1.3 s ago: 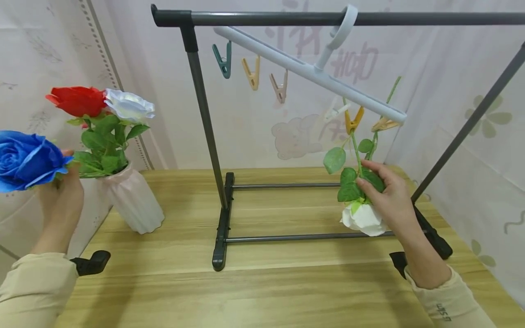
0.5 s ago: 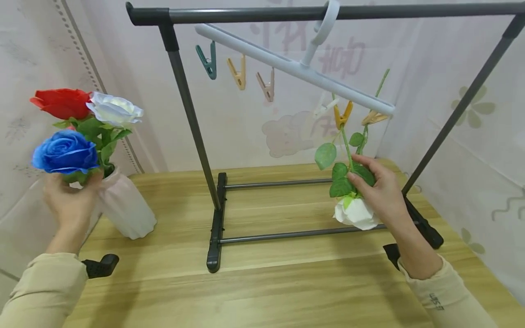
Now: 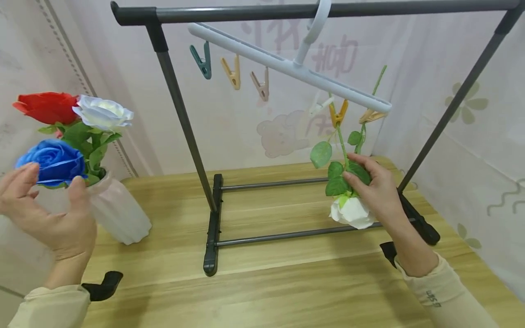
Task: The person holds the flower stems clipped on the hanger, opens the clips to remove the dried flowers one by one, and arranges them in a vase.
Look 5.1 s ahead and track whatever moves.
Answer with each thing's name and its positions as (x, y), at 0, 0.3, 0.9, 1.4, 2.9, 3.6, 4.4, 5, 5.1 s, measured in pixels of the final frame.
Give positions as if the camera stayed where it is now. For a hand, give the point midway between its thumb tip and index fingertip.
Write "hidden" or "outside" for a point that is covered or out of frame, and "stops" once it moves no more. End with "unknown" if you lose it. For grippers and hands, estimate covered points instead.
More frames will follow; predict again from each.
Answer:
white rose: (349, 199) (344, 200) (337, 201) (329, 202) (319, 203) (332, 217) (339, 211) (31, 83) outside
peach rose: (358, 140) (358, 140) (358, 140) (358, 140) (358, 140) (358, 140) (358, 140) (333, 195) (329, 196)
bright yellow clip: (338, 114) (338, 114) (338, 114) (338, 114) (333, 115) (336, 126) stops
right hand: (341, 165) (337, 166) (331, 168) (322, 168) (314, 169) (320, 185) (369, 188) (321, 198) (321, 199)

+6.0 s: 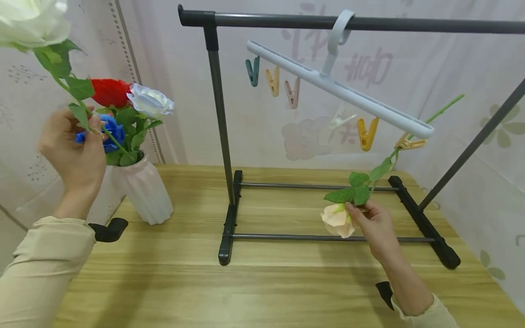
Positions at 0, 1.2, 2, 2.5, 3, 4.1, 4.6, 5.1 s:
white rose: (49, 50) (141, 112) (142, 128) (137, 124) stops
peach rose: (351, 198) (350, 196) (355, 196) (357, 196) (357, 197) (360, 198) (344, 220) (344, 218)
left hand: (87, 112) (125, 130) (121, 149) (131, 162) (168, 190) (365, 158) (394, 148) (400, 145)
right hand: (341, 204) (340, 206) (343, 205) (342, 203) (343, 203) (334, 204) (330, 205) (331, 208)

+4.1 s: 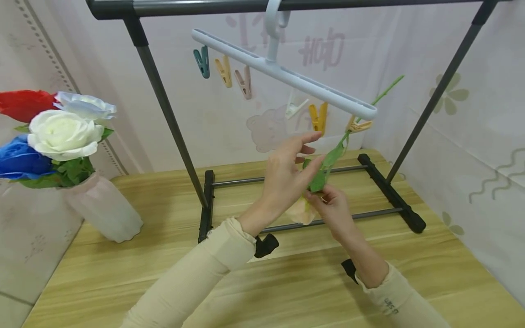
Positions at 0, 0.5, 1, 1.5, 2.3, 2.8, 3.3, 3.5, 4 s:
peach rose: (317, 185) (303, 209) (302, 207) (302, 207) (303, 211) (306, 214) (314, 234) (316, 238) (292, 233)
pale orange clip: (358, 125) (358, 125) (355, 131) (353, 131) (357, 127) (364, 108) stops
left hand: (317, 145) (345, 131) (350, 128) (345, 133) (347, 128) (309, 171) (275, 190) (265, 199) (231, 211)
right hand: (299, 192) (295, 194) (297, 196) (293, 196) (291, 204) (295, 214) (307, 238) (308, 241) (295, 221)

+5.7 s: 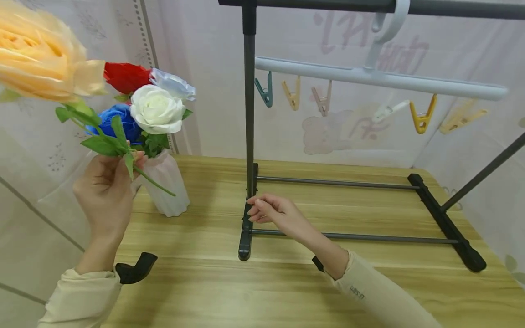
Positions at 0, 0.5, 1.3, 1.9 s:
peach rose: (62, 77) (8, 84) outside (37, 88)
left hand: (122, 151) (81, 124) (81, 109) (108, 131)
right hand: (244, 203) (213, 189) (171, 170) (155, 162)

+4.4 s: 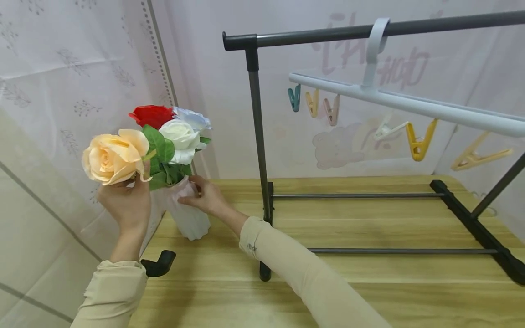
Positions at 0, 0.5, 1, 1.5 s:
peach rose: (119, 159) (131, 169) (138, 181) (137, 184)
left hand: (129, 157) (139, 166) (143, 176) (148, 177)

